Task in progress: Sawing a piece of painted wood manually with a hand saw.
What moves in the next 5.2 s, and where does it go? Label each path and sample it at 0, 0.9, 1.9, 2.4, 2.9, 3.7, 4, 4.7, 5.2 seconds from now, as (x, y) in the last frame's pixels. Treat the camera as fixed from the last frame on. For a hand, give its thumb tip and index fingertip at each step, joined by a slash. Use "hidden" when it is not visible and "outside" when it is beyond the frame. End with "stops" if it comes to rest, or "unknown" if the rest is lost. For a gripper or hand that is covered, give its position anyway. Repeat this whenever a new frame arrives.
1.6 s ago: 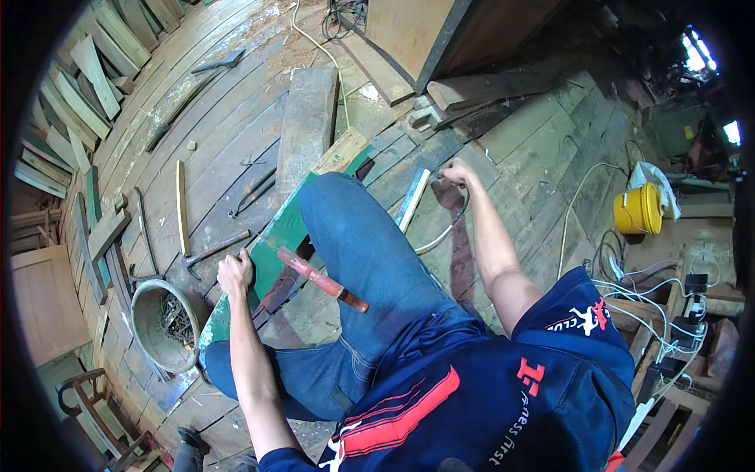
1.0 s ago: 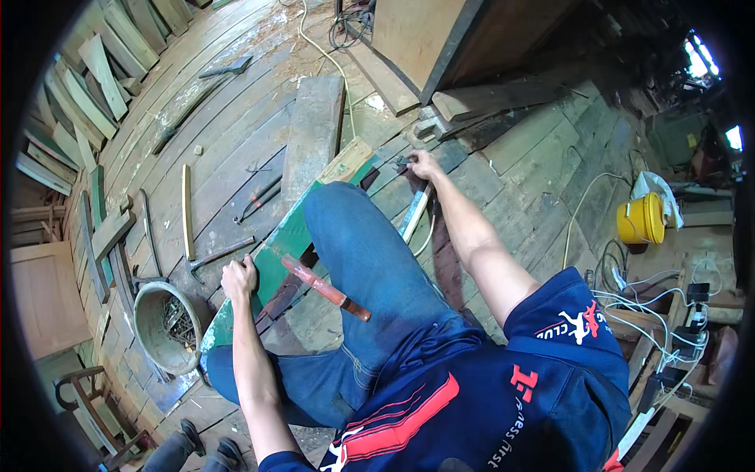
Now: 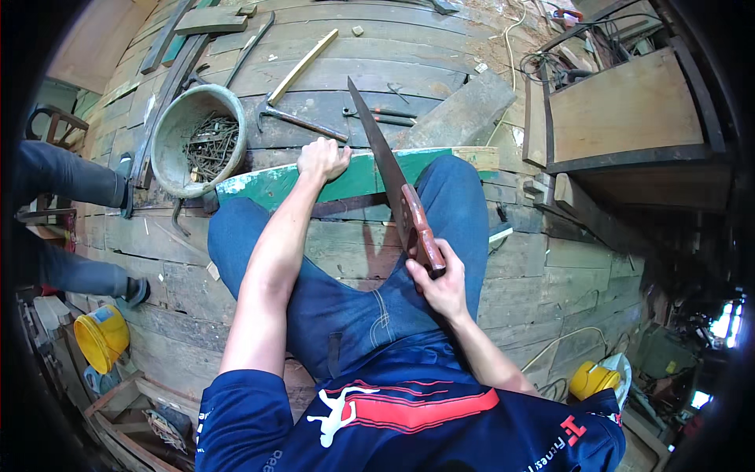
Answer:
hand saw with red-brown handle: (402, 198) (409, 213) (408, 190) (407, 195) (409, 221) (411, 225) (404, 195) (401, 171) (406, 195)
right hand: (406, 264)/(420, 246) (423, 262)/(421, 253) (421, 239)/(422, 245) (419, 245)/(417, 250) (423, 274)/(420, 271) (426, 282)/(424, 280) (416, 252)/(417, 254) (408, 229)/(411, 234) (421, 253)/(422, 249)

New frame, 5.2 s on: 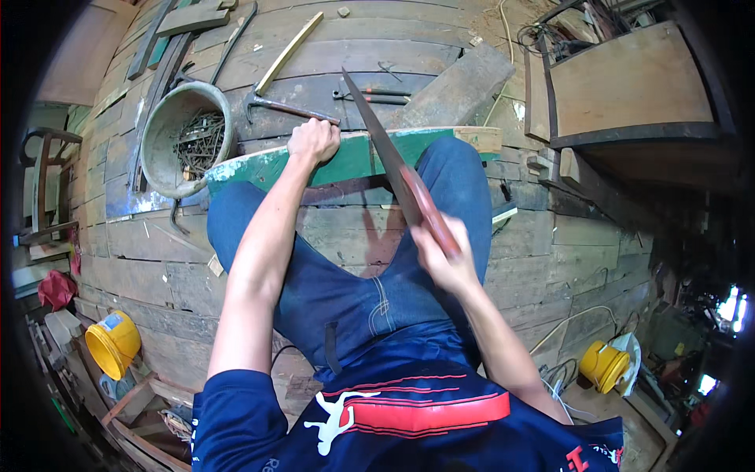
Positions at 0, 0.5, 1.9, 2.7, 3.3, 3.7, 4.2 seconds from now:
hand saw with red-brown handle: (400, 177) (413, 195) (421, 185) (418, 203) (393, 144) (400, 143) (399, 157)
left hand: (335, 127)/(322, 136) (329, 132)/(317, 141) (370, 151)/(326, 144) (345, 133)/(316, 147) (336, 130)/(324, 141) (336, 129)/(322, 138) (331, 133)/(317, 142)
right hand: (420, 239)/(420, 234) (437, 257)/(435, 255) (444, 237)/(450, 245) (440, 260)/(447, 266) (408, 203)/(412, 205) (411, 199)/(414, 205) (415, 214)/(421, 223)

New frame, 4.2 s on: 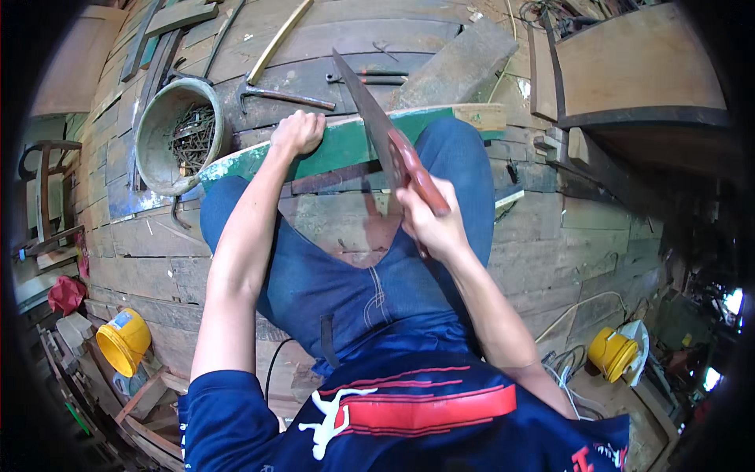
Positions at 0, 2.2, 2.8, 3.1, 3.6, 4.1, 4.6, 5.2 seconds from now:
hand saw with red-brown handle: (388, 143) (393, 157) (394, 161) (398, 176) (407, 190) (407, 195) (389, 149) (397, 185)
right hand: (408, 202)/(414, 211) (407, 215)/(416, 224) (421, 208)/(429, 201) (432, 227)/(420, 204) (452, 239)/(434, 217) (442, 241)/(430, 224) (417, 195)/(408, 180) (426, 240)/(417, 221)

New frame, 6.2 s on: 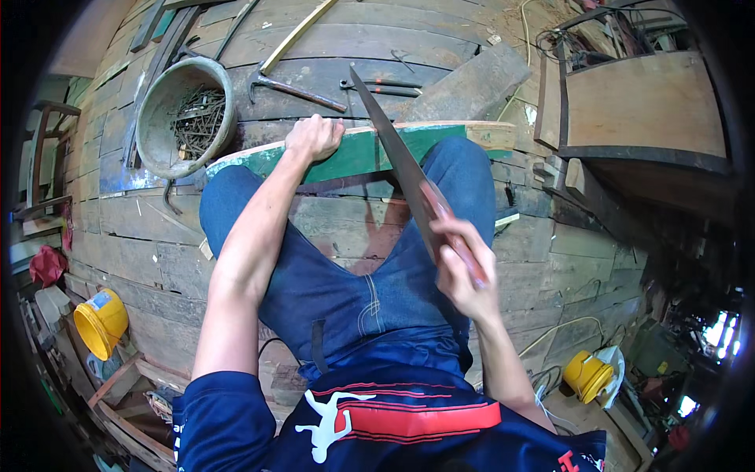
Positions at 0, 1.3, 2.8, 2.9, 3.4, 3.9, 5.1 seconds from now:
hand saw with red-brown handle: (416, 189) (398, 174) (422, 212) (403, 161) (397, 145) (411, 198) (401, 183)
right hand: (445, 246)/(439, 225) (415, 239)/(414, 215) (448, 280)/(446, 254) (428, 226)/(427, 200) (421, 208)/(415, 184) (442, 275)/(437, 249) (426, 257)/(423, 230)

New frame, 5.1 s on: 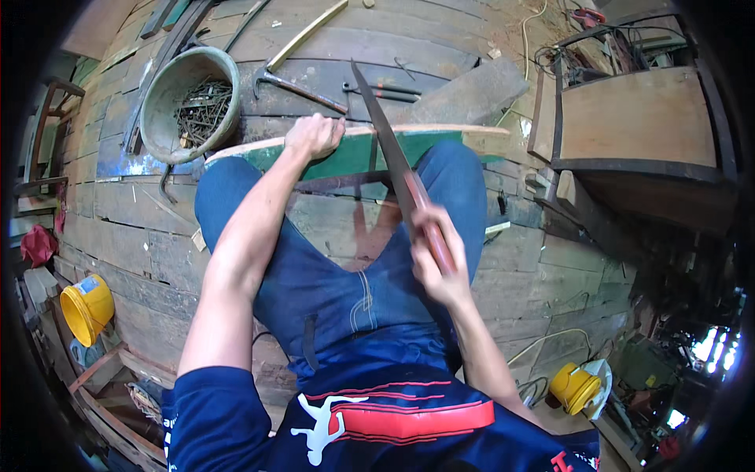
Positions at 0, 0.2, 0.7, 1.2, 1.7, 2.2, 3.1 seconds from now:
hand saw with red-brown handle: (402, 179) (406, 189) (404, 168) (401, 160) (402, 191) (414, 216) (416, 192)
right hand: (423, 254)/(421, 227) (423, 263)/(423, 234) (420, 241)/(420, 212) (418, 234)/(416, 206) (419, 263)/(418, 233) (433, 292)/(429, 263) (440, 252)/(449, 216)

